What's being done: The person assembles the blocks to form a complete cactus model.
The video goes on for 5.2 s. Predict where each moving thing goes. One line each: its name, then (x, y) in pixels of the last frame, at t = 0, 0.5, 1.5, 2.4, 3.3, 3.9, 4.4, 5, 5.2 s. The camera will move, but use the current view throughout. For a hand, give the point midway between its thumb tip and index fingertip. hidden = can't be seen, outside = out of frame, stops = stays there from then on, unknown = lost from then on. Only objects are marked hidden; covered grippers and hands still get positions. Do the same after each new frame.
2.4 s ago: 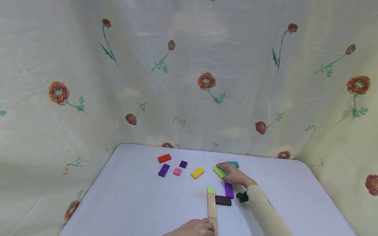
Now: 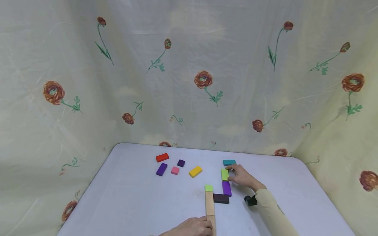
left hand: (216, 235) (216, 235) (216, 235) (215, 235) (214, 182) (200, 165) stops
right hand: (228, 170) (229, 171) (230, 167) (228, 177) stops

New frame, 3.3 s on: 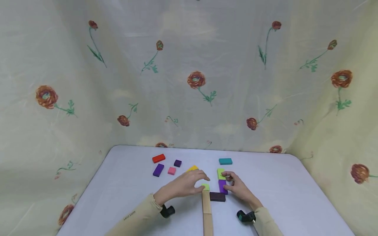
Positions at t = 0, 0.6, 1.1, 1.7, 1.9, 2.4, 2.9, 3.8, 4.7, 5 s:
yellow rectangular block: (193, 168) (193, 168) (192, 171) (191, 170) (192, 170) (197, 171) (202, 174) (205, 177) stops
left hand: (210, 180) (196, 164) (197, 166) (195, 166) (196, 166) (201, 167) (206, 170) (209, 173) stops

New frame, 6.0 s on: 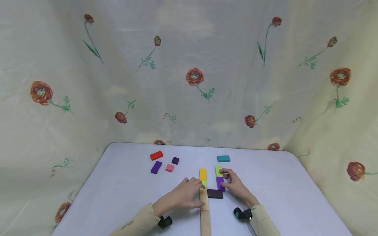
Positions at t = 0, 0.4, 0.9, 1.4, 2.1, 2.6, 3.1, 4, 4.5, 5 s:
teal rectangular block: (223, 159) (223, 159) (223, 159) (223, 159) (224, 158) (224, 158) (224, 158) (219, 157) (213, 160) (209, 161)
left hand: (208, 191) (209, 207) stops
right hand: (222, 174) (222, 173) (224, 171) (231, 160) (227, 157) (227, 157) (228, 156) (222, 155) (217, 157) (213, 158)

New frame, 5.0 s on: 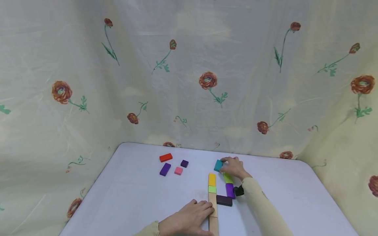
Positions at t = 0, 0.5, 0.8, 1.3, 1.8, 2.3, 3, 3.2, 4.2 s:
teal rectangular block: (219, 165) (214, 167) stops
right hand: (222, 162) (217, 164) (216, 165) (216, 164) (226, 162) (229, 168) (231, 169) (232, 168) (231, 178)

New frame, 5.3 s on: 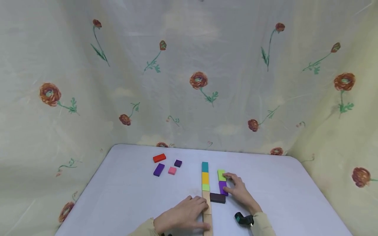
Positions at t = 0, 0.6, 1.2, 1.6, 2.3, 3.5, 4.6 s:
small dark purple square block: (178, 163) (179, 163) (179, 163) (179, 162) (188, 159) (196, 158) (205, 159)
left hand: (212, 210) (194, 167) (184, 159) (184, 159) (192, 156) (200, 154) (208, 155)

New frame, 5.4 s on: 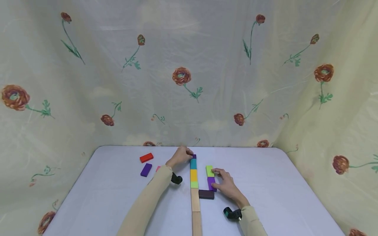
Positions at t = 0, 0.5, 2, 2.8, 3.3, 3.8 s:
purple rectangular block: (146, 170) (146, 170) (146, 169) (145, 171) (147, 178) (162, 181)
left hand: (196, 153) (192, 150) (154, 164) (153, 166) (155, 173) (169, 176)

